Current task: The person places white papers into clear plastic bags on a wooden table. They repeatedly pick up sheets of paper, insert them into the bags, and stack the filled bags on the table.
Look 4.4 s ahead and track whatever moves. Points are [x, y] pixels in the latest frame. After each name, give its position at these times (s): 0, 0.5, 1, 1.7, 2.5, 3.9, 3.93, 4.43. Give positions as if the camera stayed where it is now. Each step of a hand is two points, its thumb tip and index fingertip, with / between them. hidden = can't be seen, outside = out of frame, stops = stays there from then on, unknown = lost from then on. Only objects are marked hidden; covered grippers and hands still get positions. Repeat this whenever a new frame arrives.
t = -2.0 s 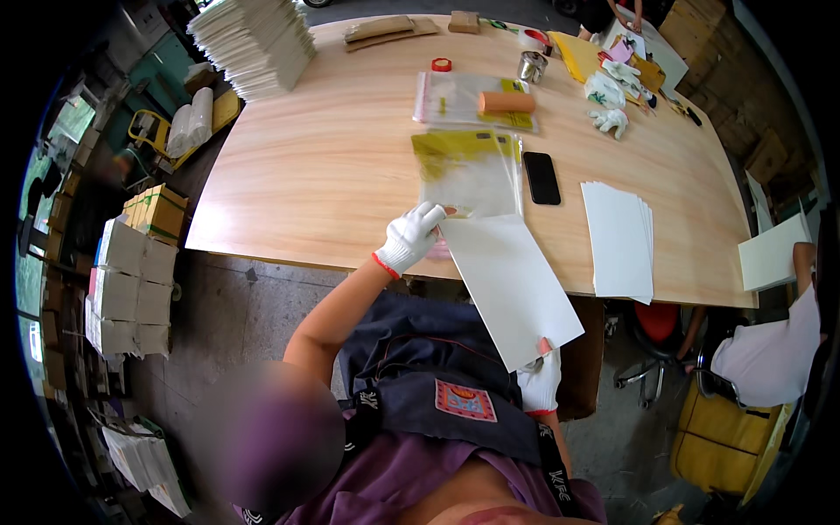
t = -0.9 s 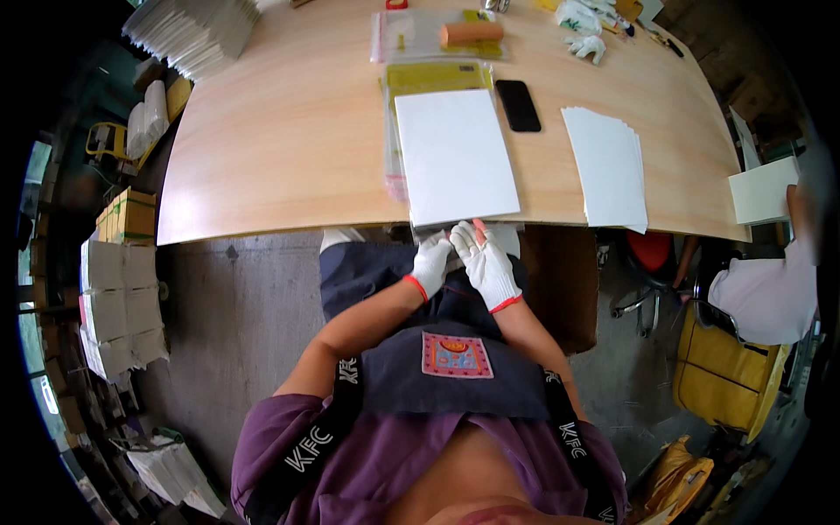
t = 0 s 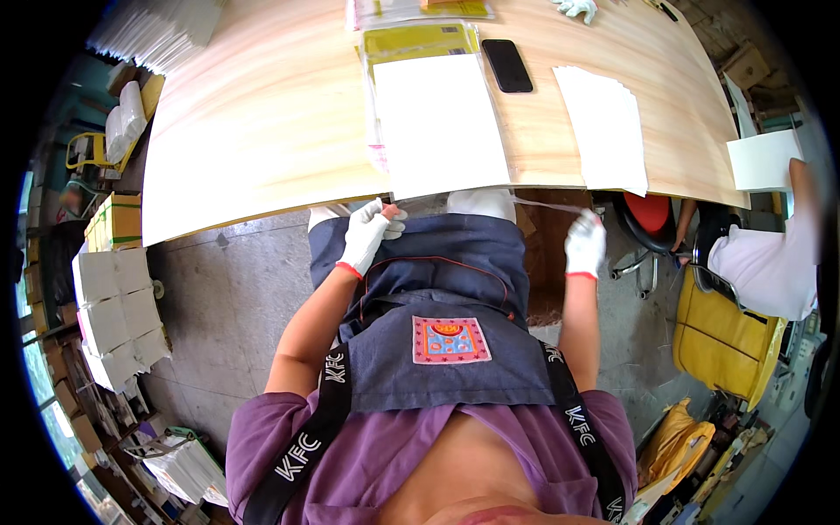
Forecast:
white paper sheet: [440, 123] [438, 123] [424, 141] [286, 116] [265, 150] stops
white paper sheet: [601, 130] [601, 130] [601, 130] [601, 130] [594, 156] [488, 188] [486, 188] [451, 159]
clear plastic bag with yellow header: [437, 114] [436, 113] [423, 128] [286, 116] [265, 150] stops
clear plastic bag with yellow header: hidden hidden hidden [424, 94] [424, 94] [415, 92] [414, 93] [445, 146]
left hand: [393, 206]/[398, 212] [401, 208]/[399, 202] [370, 203]/[367, 203] [221, 184]/[217, 180] [411, 185]/[410, 163] [404, 159]/[383, 130] [411, 157]/[389, 130] [450, 214]/[456, 207]
right hand: [594, 215]/[591, 222] [492, 206]/[494, 184] [493, 190]/[493, 200] [591, 184]/[590, 189] [625, 213]/[623, 201] [526, 253]/[512, 243] [525, 255]/[511, 244] [482, 229]/[475, 218]

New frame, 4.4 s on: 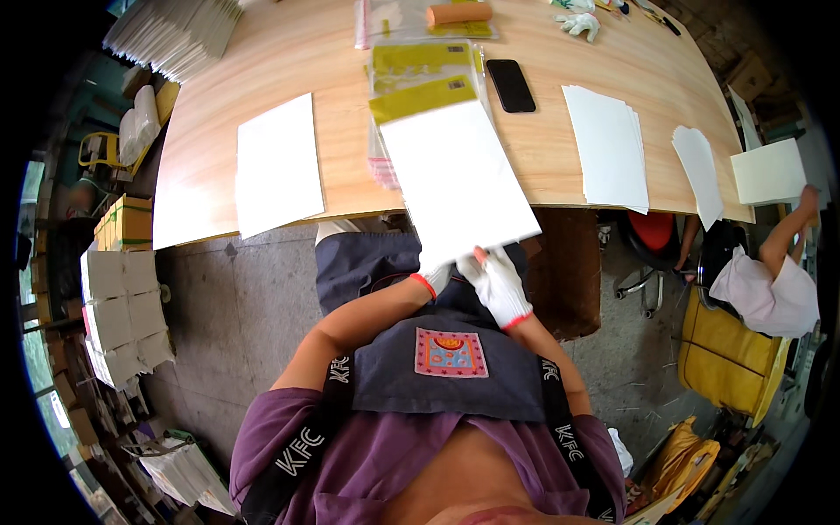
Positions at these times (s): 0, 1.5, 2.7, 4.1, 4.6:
white paper sheet: [455, 179] [433, 145] [271, 165] [280, 165] [280, 165]
white paper sheet: [606, 147] [606, 147] [606, 147] [599, 162] [543, 202]
clear plastic bag with yellow header: [450, 165] [431, 135] [271, 165] [280, 165] [280, 165]
clear plastic bag with yellow header: hidden hidden [429, 116] [429, 116] [422, 101]
left hand: [455, 232]/[461, 225] [402, 229]/[402, 222] [241, 231]/[240, 222] [419, 173]/[420, 155] [396, 162]/[408, 148]
right hand: [485, 247]/[478, 237] [488, 223]/[495, 208] [321, 203]/[328, 204] [600, 204]/[594, 207] [603, 251]/[596, 233]

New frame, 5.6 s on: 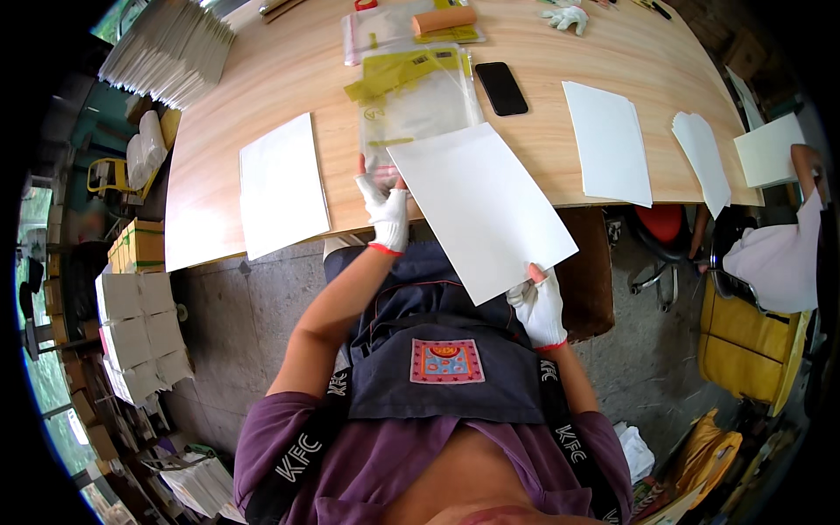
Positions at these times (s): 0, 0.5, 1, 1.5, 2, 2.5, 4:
white paper sheet: [482, 207] [456, 168] [440, 150] [438, 157] [439, 156] [418, 171] [278, 184]
clear plastic bag with yellow header: [415, 121] [455, 163] [439, 141] [436, 147] [437, 145] [417, 157] [278, 184]
left hand: [404, 176]/[385, 154] [459, 238]/[463, 228] [411, 232]/[417, 234] [404, 239]/[407, 245] [407, 239]/[406, 233] [370, 233]/[370, 220] [383, 182]/[394, 163]
right hand: [537, 261]/[524, 259] [501, 235]/[493, 221] [426, 239]/[428, 232] [597, 256]/[596, 260] [502, 219]/[511, 211] [491, 223]/[490, 229] [603, 185]/[596, 186]

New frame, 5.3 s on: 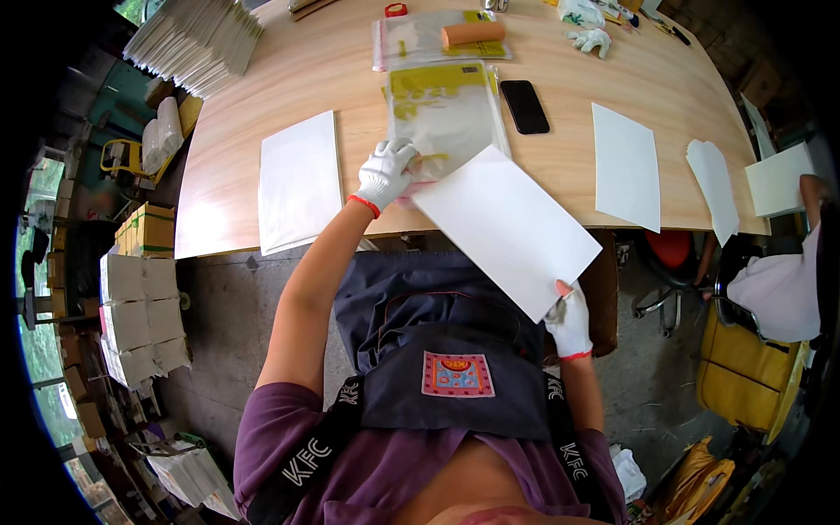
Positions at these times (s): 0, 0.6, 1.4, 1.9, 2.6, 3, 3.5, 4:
white paper sheet: [507, 227] [502, 219] [500, 226] [486, 230] [487, 227] [460, 165] [455, 163] [455, 169]
clear plastic bag with yellow header: [444, 123] [440, 115] [446, 129] [435, 132] [437, 140] [458, 156] stops
left hand: [401, 166]/[417, 155] [405, 169]/[431, 151] [467, 194]/[481, 189] [402, 193]/[415, 190] [464, 205]/[470, 195] [465, 250]/[469, 245] [415, 242]/[421, 243] [409, 246]/[412, 250]
right hand: [559, 278]/[552, 262] [548, 280]/[542, 267] [538, 295]/[537, 283] [528, 291]/[524, 283] [525, 292]/[519, 285] [487, 242]/[479, 230] [429, 246]/[432, 242] [581, 306]/[587, 304]

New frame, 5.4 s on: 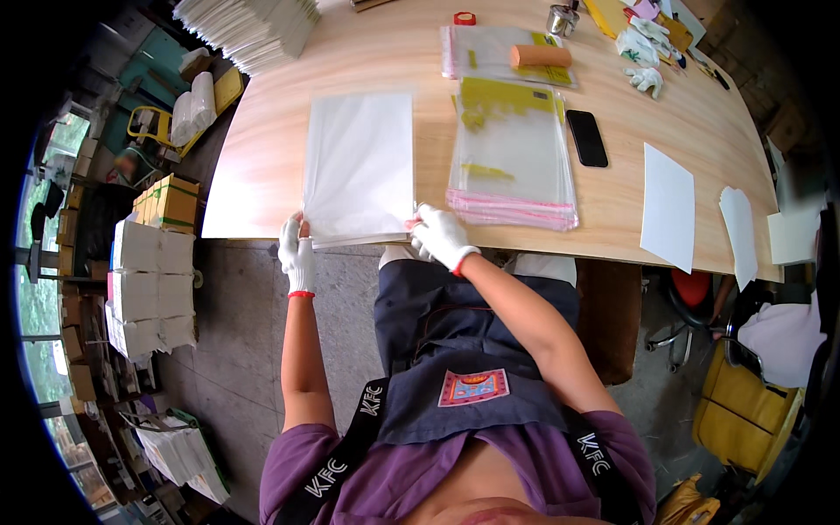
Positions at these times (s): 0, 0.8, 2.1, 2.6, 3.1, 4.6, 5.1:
white paper sheet: [668, 205] [666, 208] [565, 259] [569, 251] [563, 257] [537, 196] [526, 203]
clear plastic bag with yellow header: [512, 150] [512, 150] [516, 141] [517, 141] [494, 161] [534, 186] [524, 192]
left hand: [309, 227]/[306, 214] [322, 222]/[310, 198] [474, 182]/[487, 177] [477, 188]/[495, 182] [495, 212]/[509, 205] [470, 270]/[471, 262] [472, 263]/[472, 258]
right hand: [414, 225]/[420, 228] [678, 261]/[674, 266] [615, 301]/[608, 295] [616, 298]/[608, 290] [618, 306]/[605, 296] [607, 338]/[607, 336] [566, 269]/[576, 267]

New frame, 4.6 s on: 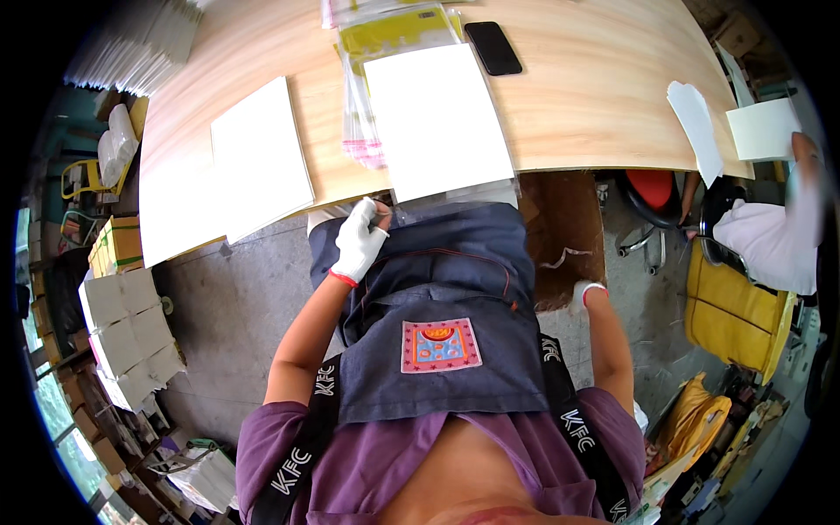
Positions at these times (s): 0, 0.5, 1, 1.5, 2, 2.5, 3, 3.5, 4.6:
white paper sheet: [437, 121] [426, 131] [392, 121] [258, 159] [251, 150] stops
clear plastic bag with yellow header: [434, 112] [423, 121] [392, 117] [258, 159] [251, 150] stops
clear plastic bag with yellow header: hidden hidden hidden [416, 135] [426, 128] [416, 106] [413, 81] [406, 78] [421, 81]
left hand: [389, 217]/[387, 209] [388, 209]/[385, 204] [338, 194]/[336, 178] [238, 237]/[226, 221] [375, 119]/[370, 91] [380, 82]/[377, 72] [366, 42]/[357, 13] [351, 136]/[335, 111] [568, 179]/[587, 150]
right hand: [564, 251]/[564, 249] [494, 189]/[504, 184] [469, 180]/[468, 183] [312, 195]/[330, 191] [546, 129]/[555, 122] [540, 144]/[547, 134] [539, 146]/[547, 135] [481, 113]/[488, 101] [680, 196]/[676, 191]

